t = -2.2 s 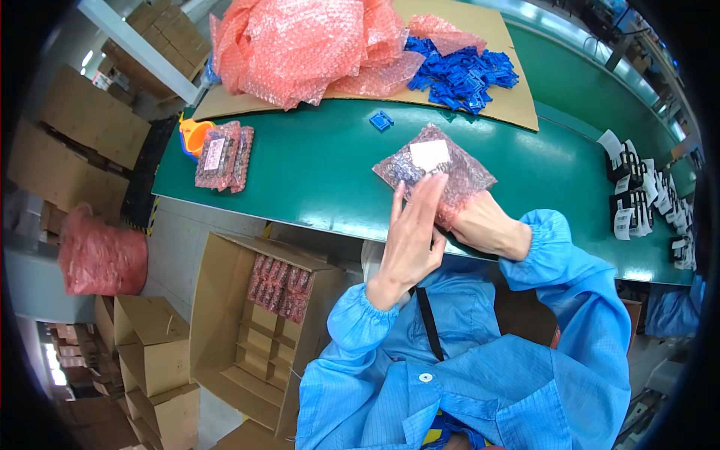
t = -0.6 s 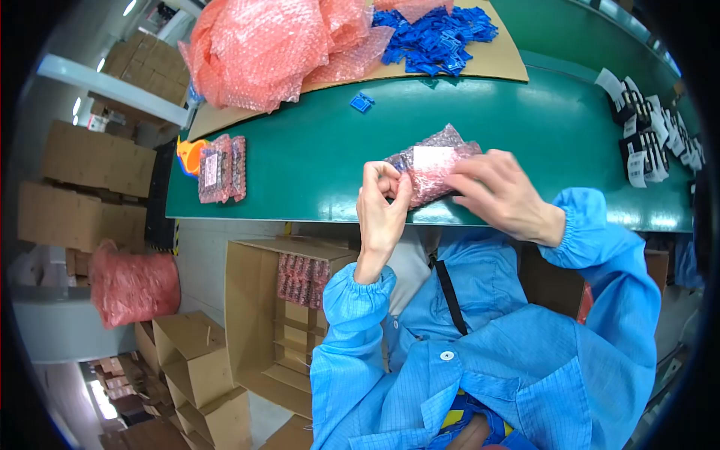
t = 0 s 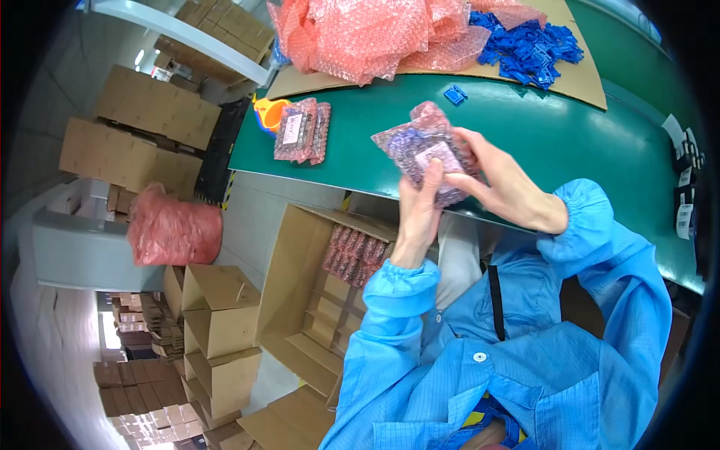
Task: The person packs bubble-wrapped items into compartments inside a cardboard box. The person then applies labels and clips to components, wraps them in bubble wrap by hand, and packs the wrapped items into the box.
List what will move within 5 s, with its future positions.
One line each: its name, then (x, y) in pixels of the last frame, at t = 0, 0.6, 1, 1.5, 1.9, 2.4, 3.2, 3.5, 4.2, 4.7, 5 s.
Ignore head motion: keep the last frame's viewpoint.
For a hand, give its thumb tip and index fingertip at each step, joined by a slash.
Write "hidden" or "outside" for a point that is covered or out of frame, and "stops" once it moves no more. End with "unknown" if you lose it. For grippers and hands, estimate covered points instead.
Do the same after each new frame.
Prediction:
bubble-wrapped cartridge: (428, 155) (287, 124) (281, 127) stops
black cartridge with white label: hidden hidden (696, 208) (689, 198) (682, 186) (519, 172) (519, 159) (516, 159) (519, 168) (520, 171) (519, 158)
left hand: (428, 160)/(432, 144) (286, 116)/(280, 116) (245, 129)/(240, 125) (285, 100)/(283, 88) (349, 125)/(353, 113) (508, 210)/(526, 175) (512, 175)/(502, 153) (534, 186)/(499, 144) (529, 194)/(516, 143) (528, 196)/(504, 145) (524, 187)/(503, 151)
right hand: (454, 182)/(452, 133) (469, 193)/(458, 155) (633, 181)/(632, 161) unknown

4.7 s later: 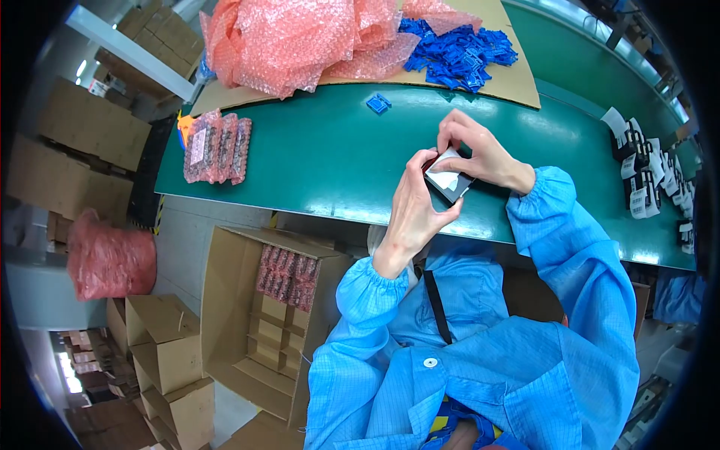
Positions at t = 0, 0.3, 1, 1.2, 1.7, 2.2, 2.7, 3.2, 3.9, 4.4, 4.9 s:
black cartridge with white label: (448, 177) (445, 164) (498, 127) (485, 138) (499, 127) (507, 119) (484, 139) (481, 171) (485, 156) (458, 158) (425, 151)
pink bubble wrap bag: hidden hidden hidden (288, 19) (335, 40) (407, 169) (401, 165) (408, 155) (421, 150) (440, 150) (439, 162)
left hand: (458, 200)/(430, 151) (453, 192)/(429, 157) (362, 65)/(343, 40) (289, 39)/(285, 18) (318, 31)/(325, 37) (387, 147)/(382, 133) (426, 182)/(425, 177) (445, 163)/(442, 157) (453, 177)/(453, 172) (474, 177)/(473, 171) (474, 177)/(472, 172)
right hand: (439, 170)/(444, 149) (466, 130)/(474, 132) (495, 137)/(487, 135) (484, 149)/(481, 132) (496, 137)/(490, 123) (505, 124)/(497, 121) (484, 152)/(477, 133) (484, 173)/(479, 156) (483, 165)/(485, 153) (469, 177)/(468, 171) (467, 171)/(457, 175)

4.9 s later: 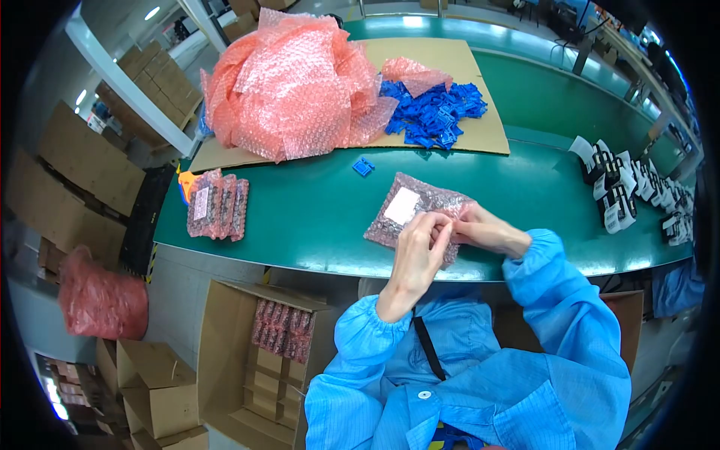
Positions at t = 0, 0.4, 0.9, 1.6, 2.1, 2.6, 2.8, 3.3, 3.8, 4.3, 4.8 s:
black cartridge with white label: (405, 208) (407, 209) (407, 209) (408, 208) (405, 209) (407, 208) (406, 208) (376, 192) (404, 222) (403, 224) (202, 224)
pink bubble wrap bag: (419, 217) (424, 217) (422, 216) (420, 218) (411, 222) (418, 220) (420, 217) (374, 181) (409, 229) (408, 232) (198, 226)
small blue clip: hidden hidden hidden (453, 233) (397, 228) (387, 230) (385, 227) (381, 226) (376, 224) hidden hidden
left hand: (449, 227)/(447, 223) (453, 229)/(451, 225) (451, 229)/(449, 225) (445, 226)/(444, 221) (424, 256)/(419, 245) (429, 271)/(423, 234) (419, 254)/(423, 245) (372, 189)/(353, 164) (394, 241)/(381, 243) (378, 224)/(368, 219) (190, 225)/(187, 216)
right hand: (444, 222)/(436, 226) (450, 133)/(443, 118) (441, 131)/(440, 123) (453, 242)/(453, 236) (422, 250)/(414, 237) (480, 235)/(452, 223) (478, 223)/(454, 189) (393, 182)/(389, 167) (439, 229)/(443, 224) (421, 248)/(411, 232) (199, 235)/(214, 229)

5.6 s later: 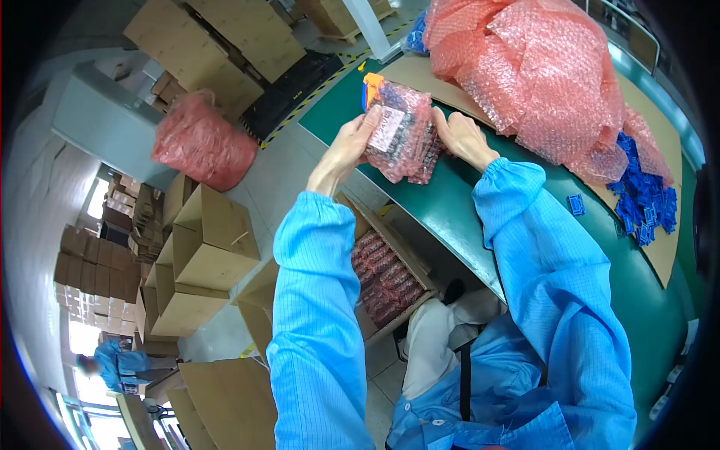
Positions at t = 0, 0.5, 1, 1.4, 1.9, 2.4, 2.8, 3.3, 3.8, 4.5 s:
stack of bubble-wrapped cartridges: (402, 134) (383, 170) (312, 291) (346, 319) (365, 320) (364, 313) (365, 317) stops
black cartridge with white label: (387, 128) (385, 177) hidden hidden hidden hidden hidden hidden hidden hidden
pink bubble wrap bag: (389, 128) (387, 171) hidden hidden hidden hidden hidden hidden hidden hidden
left hand: (376, 107)/(389, 117) (343, 171)/(354, 156) (286, 285)/(299, 282) (327, 303)/(338, 307) (350, 300)/(351, 304) (356, 313)/(347, 301) (357, 307)/(352, 300) (362, 325)/(352, 305) (365, 329)/(356, 308) (363, 307)/(356, 296)
right hand: (432, 111)/(446, 135) (400, 127)/(398, 135) (321, 269)/(329, 275) (358, 304)/(367, 312) (374, 311)/(384, 317) (371, 324)/(375, 326) (373, 326)/(374, 326) (379, 333)/(378, 331) (369, 314)/(376, 315) (457, 350)/(450, 334)

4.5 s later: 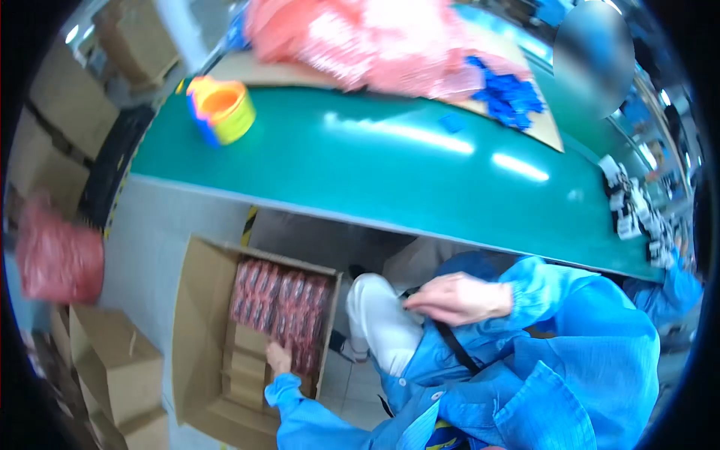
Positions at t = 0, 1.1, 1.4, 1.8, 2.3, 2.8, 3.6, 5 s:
black cartridge with white label: hidden (603, 182) (528, 189) (526, 199) (525, 198) (519, 197) (518, 193) (547, 186)
left hand: (287, 342)/(273, 336) (557, 202)/(559, 176) (528, 190)/(522, 172) (531, 193)/(532, 172) (526, 207)/(525, 181) (526, 217)/(523, 163) (516, 219)/(514, 186) (498, 200)/(494, 197)
right hand: (427, 311)/(409, 303) (601, 209)/(615, 167) (526, 224)/(531, 172) (540, 192)/(544, 168) (534, 201)/(534, 189) (528, 202)/(525, 195) (525, 173)/(528, 169) (553, 190)/(541, 173)

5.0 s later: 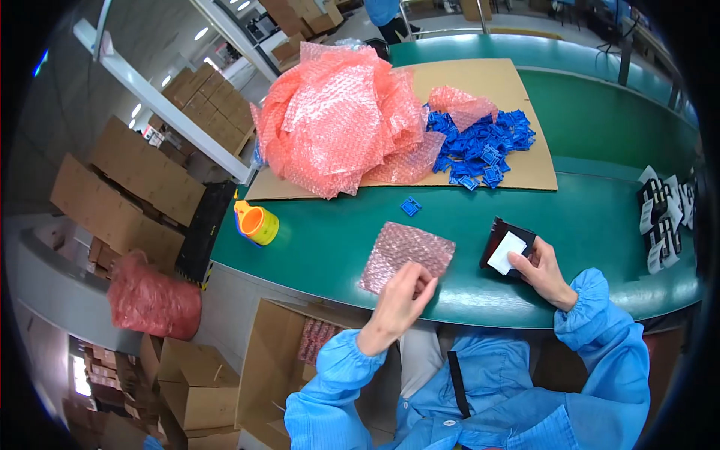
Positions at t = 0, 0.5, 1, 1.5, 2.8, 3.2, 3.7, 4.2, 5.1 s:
black cartridge with white label: (507, 250) (484, 253) (471, 274) (454, 276) (455, 276) (461, 278) (459, 261) (417, 263) (412, 266)
pink bubble wrap bag: (407, 260) (409, 277) (413, 270) (394, 293) (408, 282) (423, 280) (437, 255) (429, 274) (426, 272)
left hand: (432, 279)/(425, 278) (438, 279)/(433, 275) (443, 278)/(442, 273) (439, 289)/(422, 277) (421, 283)/(421, 278) (444, 279)/(442, 273) (464, 284)/(464, 278) (460, 286)/(458, 281) (456, 293)/(451, 283)
right hand: (509, 255)/(507, 234) (485, 261)/(489, 236) (472, 274)/(473, 264) (461, 277)/(465, 272) (465, 277)/(464, 263) (467, 275)/(468, 269) (475, 263)/(473, 264) (440, 266)/(437, 263) (500, 183)/(495, 170)

